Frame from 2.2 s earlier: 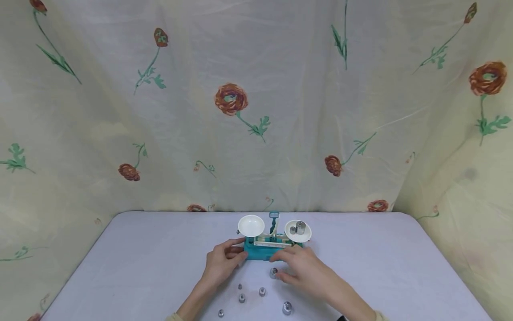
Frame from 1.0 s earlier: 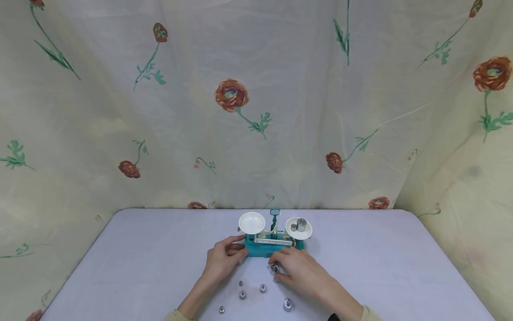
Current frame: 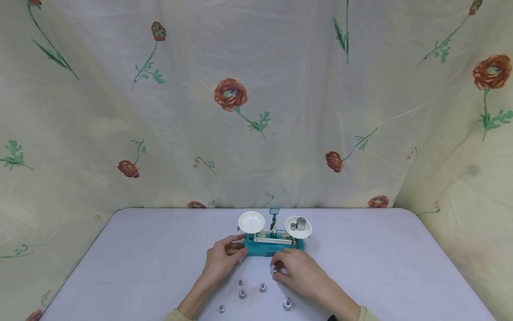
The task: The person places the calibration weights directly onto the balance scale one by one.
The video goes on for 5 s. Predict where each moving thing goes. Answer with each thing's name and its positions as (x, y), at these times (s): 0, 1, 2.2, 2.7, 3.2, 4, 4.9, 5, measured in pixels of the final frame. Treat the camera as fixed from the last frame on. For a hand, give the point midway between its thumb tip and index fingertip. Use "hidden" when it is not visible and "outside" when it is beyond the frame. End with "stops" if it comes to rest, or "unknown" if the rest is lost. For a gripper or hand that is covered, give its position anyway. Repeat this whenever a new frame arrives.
medium silver calibration weight: (275, 268) (277, 265) (285, 245) (294, 231) stops
right hand: (278, 265) (279, 262) (286, 242) (295, 229) (299, 225) stops

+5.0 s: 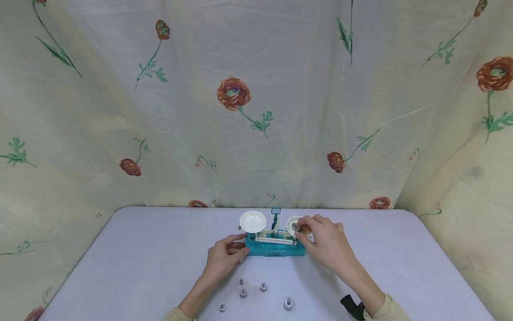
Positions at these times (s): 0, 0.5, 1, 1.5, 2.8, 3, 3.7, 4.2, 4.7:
right hand: (300, 227) (300, 227) (300, 226) (298, 229) (292, 266) (291, 271) (291, 284) (291, 292) (290, 296)

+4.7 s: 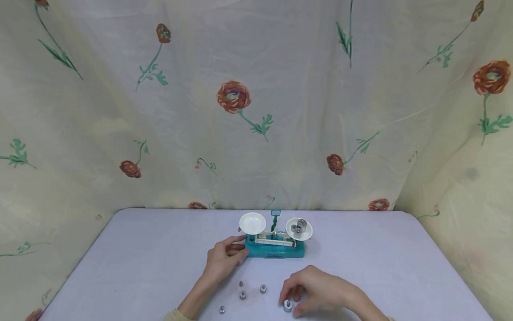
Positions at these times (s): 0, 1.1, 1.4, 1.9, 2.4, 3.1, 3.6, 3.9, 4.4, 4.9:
large silver calibration weight: (288, 306) (289, 305) (288, 304) (288, 297) (289, 285) (291, 267) (294, 256) (296, 250) (299, 243) (300, 238)
right hand: (289, 298) (289, 298) (289, 296) (289, 291) (290, 281) (291, 262) (294, 251) (296, 246) (299, 239) (300, 234)

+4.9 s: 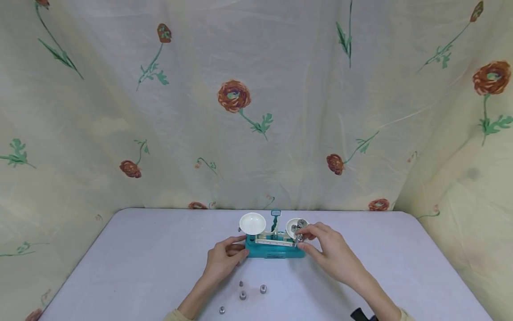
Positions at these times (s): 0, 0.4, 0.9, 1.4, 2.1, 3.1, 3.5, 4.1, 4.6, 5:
large silver calibration weight: (300, 238) (303, 234) stops
right hand: (300, 234) (302, 231) (305, 228) (307, 225) (308, 225) (310, 223) (310, 223) (306, 232) (306, 240) (305, 242)

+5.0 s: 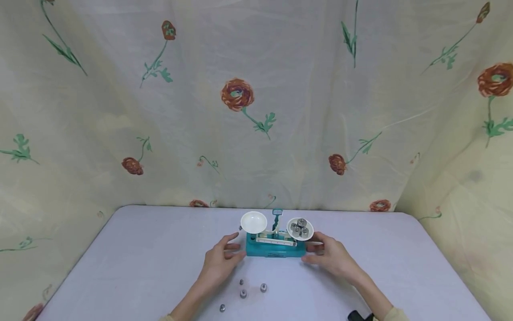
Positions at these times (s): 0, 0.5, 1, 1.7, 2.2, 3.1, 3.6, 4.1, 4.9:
small silver calibration weight: (243, 293) (243, 293) (243, 293) (243, 293) (243, 293) (240, 274) (239, 259) (242, 241) (248, 225)
left hand: (249, 237) (250, 260) (256, 284) (254, 286) (254, 287) (250, 269) (250, 254) (253, 237) (257, 222)

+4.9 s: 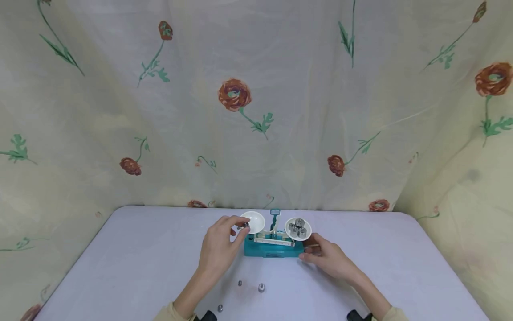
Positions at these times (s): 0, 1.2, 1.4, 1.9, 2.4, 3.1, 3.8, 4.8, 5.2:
left hand: (255, 222) (256, 214) (256, 214) (257, 214) (257, 213) (255, 212) (248, 215) (248, 239) (257, 263)

